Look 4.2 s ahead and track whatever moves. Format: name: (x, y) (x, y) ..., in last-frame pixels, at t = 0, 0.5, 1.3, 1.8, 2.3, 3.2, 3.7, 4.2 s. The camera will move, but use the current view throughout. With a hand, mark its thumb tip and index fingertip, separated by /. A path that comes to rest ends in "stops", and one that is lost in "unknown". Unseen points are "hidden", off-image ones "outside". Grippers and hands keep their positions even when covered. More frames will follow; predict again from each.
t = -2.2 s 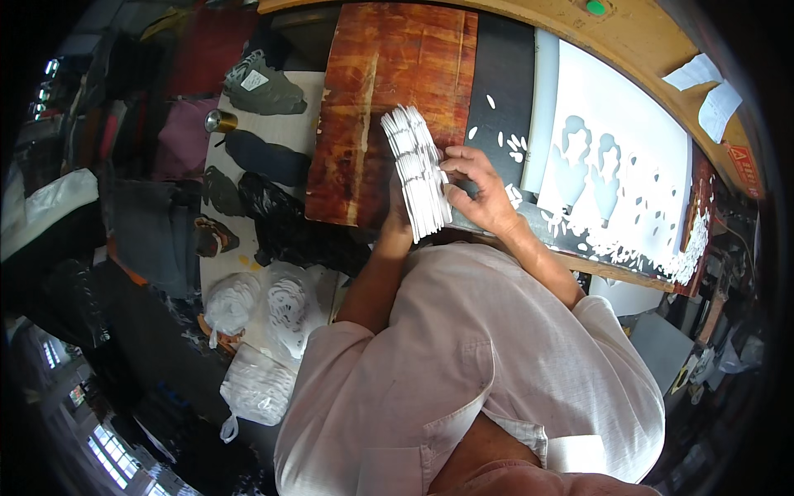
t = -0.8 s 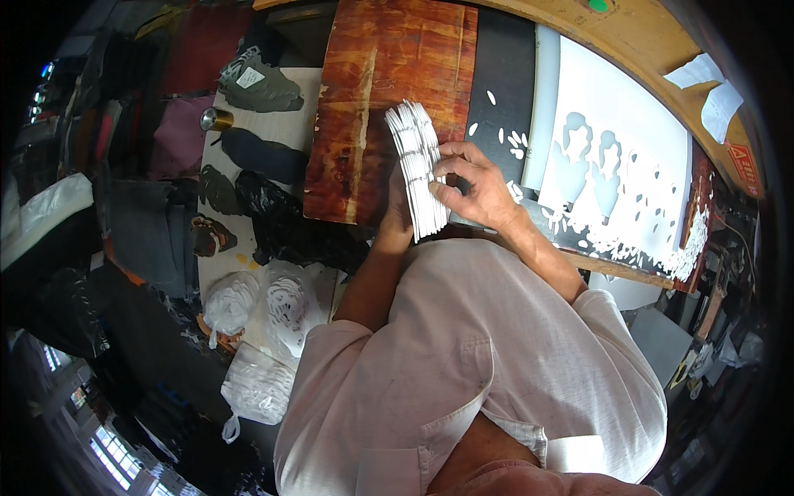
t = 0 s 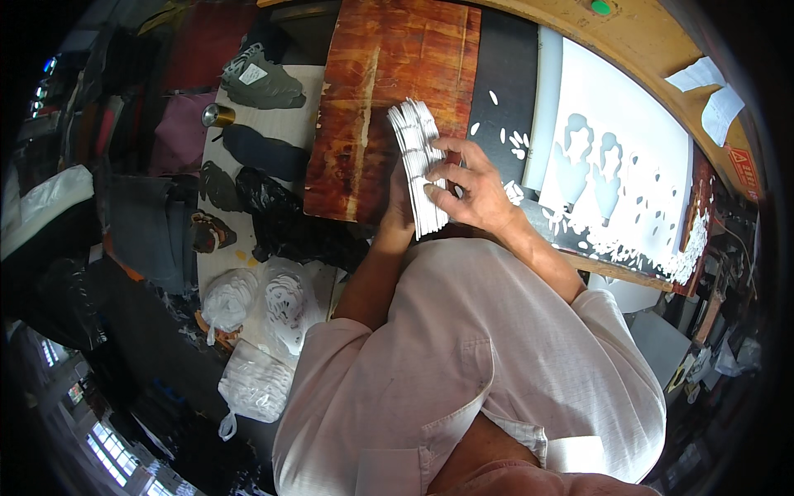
thick stack of white cutouts: (419, 167) (419, 167) (418, 165) (417, 173) (419, 154) (448, 155) stops
white perforated cutout piece: (641, 198) (641, 198) (641, 198) (641, 198) (641, 198) (641, 198) (660, 182) (657, 187)
left hand: (410, 150)/(438, 143) (410, 150)/(437, 142) (403, 157)/(429, 150) (407, 154)/(434, 156) (404, 132)/(362, 118) (616, 224)/(613, 223) (625, 207)/(615, 211) (645, 190)/(632, 197)
right hand: (434, 189)/(433, 175) (434, 189)/(424, 174) (433, 192)/(420, 177) (557, 208)/(557, 192) (637, 241)/(643, 225) (621, 231)/(625, 216) (652, 183)/(644, 175) (644, 185)/(634, 186)

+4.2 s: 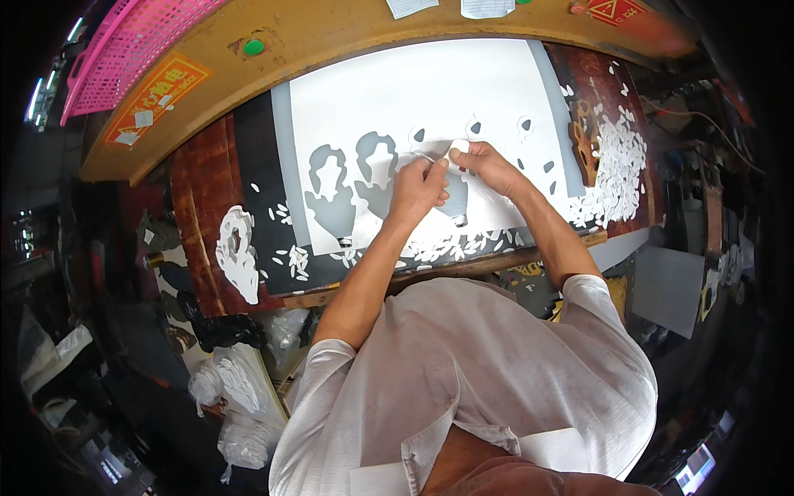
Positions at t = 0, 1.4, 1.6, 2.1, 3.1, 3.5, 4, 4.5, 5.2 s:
thick stack of white cutouts: (237, 254) (237, 254) (237, 254) (237, 254) (266, 239) (260, 242) (263, 251) (243, 280) (240, 377)
white perforated cutout piece: (435, 153) (509, 54) (503, 35) (231, 177) (248, 245) (241, 251) (252, 261) (234, 295) (235, 384)
left hand: (446, 161)/(444, 176) (425, 201)/(418, 199) (432, 204)/(424, 200) (343, 251)/(346, 251) (270, 255)/(256, 255) (266, 259)/(248, 252) (271, 269)/(246, 260) (253, 301)/(240, 291) (243, 385)/(244, 386)
right hand: (449, 153)/(443, 162) (537, 46)/(525, 50) (536, 25)/(524, 25) (238, 134)/(240, 136) (251, 208)/(237, 196) (265, 225)/(251, 211) (279, 241)/(253, 229) (240, 274)/(228, 252) (226, 365)/(228, 349)

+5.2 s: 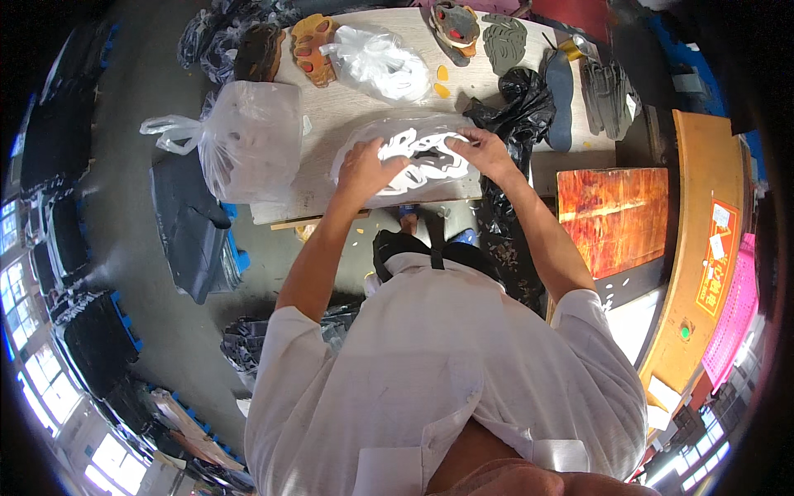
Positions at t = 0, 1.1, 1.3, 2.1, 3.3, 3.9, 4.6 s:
thick stack of white cutouts: (419, 159) (434, 169) stops
left hand: (404, 163)/(377, 142) (564, 488)/(572, 483) (551, 492)/(556, 489) (555, 401)/(552, 402) (558, 414)/(551, 402) (556, 398)/(546, 398) (569, 388)/(578, 379)
right hand: (448, 143)/(456, 137) (489, 290)/(488, 282) (499, 329)/(498, 320) (559, 406)/(568, 400) (577, 397)/(576, 393) (579, 392)/(579, 387) (537, 424)/(536, 423)

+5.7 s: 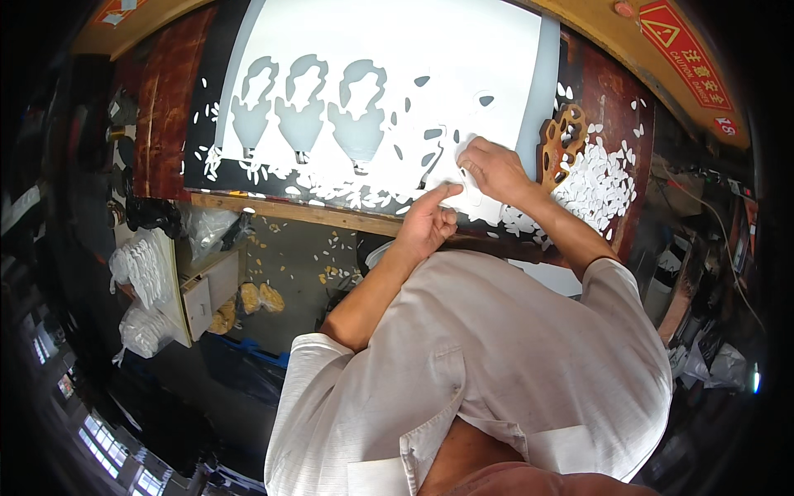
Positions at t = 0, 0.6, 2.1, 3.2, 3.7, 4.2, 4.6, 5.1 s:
white perforated cutout piece: (478, 159) (473, 155) (591, 10) (452, 85) outside (222, 15) (142, 149) (148, 161)
white perforated cutout piece: (416, 134) (416, 134) (416, 134) (431, 92) outside (226, 16) (144, 150) (148, 161)
left hand: (442, 186)/(457, 192) (451, 197)/(457, 200) (460, 200)/(466, 201) (396, 171)/(412, 172) (402, 189)/(413, 207) (265, 175)/(288, 181) (228, 197)/(243, 194) (249, 162)/(248, 152)
right hand: (469, 157)/(461, 152) (470, 131)/(469, 117) (622, 13)/(613, 15) (478, 67)/(473, 76) outside outside (160, 167)/(156, 162) (376, 132)/(383, 116)

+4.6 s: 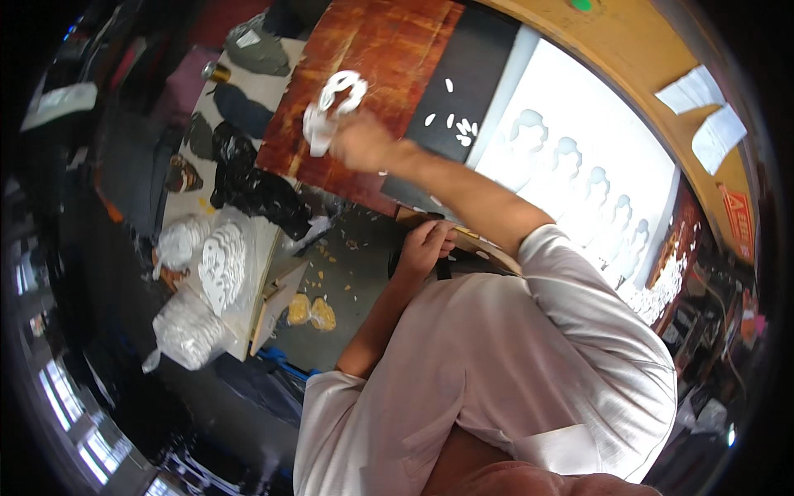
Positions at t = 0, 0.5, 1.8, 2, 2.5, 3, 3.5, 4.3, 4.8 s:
white perforated cutout piece: (333, 109) (331, 131) stops
white perforated cutout piece: (333, 112) (331, 131) stops
large white sheet: (583, 161) (583, 161) (571, 200) stops
orange-brown cutting die: (666, 256) (666, 256) (661, 256) (660, 252) (666, 257) (569, 156) (538, 147) (545, 147) hidden
red-brown wooden sliding board with cutting mat: (360, 97) (360, 97) (360, 97) (360, 97) (360, 97) (360, 97) (360, 97) (359, 100) (339, 145)
left hand: (445, 223)/(454, 225) (475, 195)/(467, 182) (580, 198)/(588, 174) (609, 238)/(609, 217) (500, 197)/(504, 187) (470, 193)/(478, 182) (427, 215)/(433, 210) (450, 190)/(450, 185) (448, 174)/(441, 170)
right hand: (348, 145)/(335, 135) (594, 222)/(598, 210) (643, 256)/(654, 253) (643, 253)/(654, 250) (655, 255)/(661, 253) (547, 182)/(563, 168) (523, 179)/(537, 165) (582, 239)/(585, 227) (656, 305)/(666, 304)

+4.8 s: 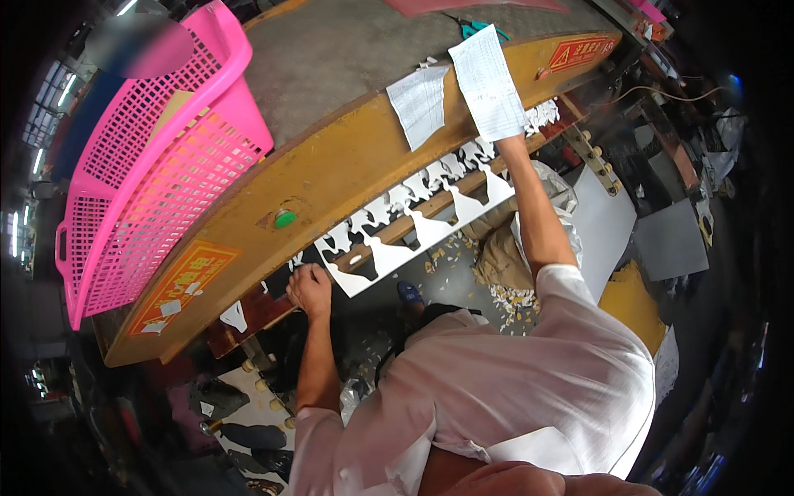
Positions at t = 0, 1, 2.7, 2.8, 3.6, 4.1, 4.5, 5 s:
orange-brown cutting die: hidden hidden (401, 278) (402, 279) (430, 266) (409, 244) (436, 269) hidden
red-brown wooden sliding board with cutting mat: (248, 316) (239, 318) (273, 381) (273, 381) (273, 381) (269, 379) (299, 420) (313, 456)
left hand: (315, 264)/(313, 268) (314, 268)/(312, 273) (432, 316)/(412, 315) (437, 316)/(414, 311) (406, 325)/(391, 313) (382, 298)/(369, 286) (454, 330)/(449, 325) (461, 348)/(456, 353)
right hand: (497, 106)/(505, 95) (477, 110)/(479, 101) (408, 291)/(387, 264) (408, 291)/(387, 265) (443, 300)/(431, 280) (418, 276)/(404, 257) (557, 211)/(553, 197) (509, 321)/(507, 308)

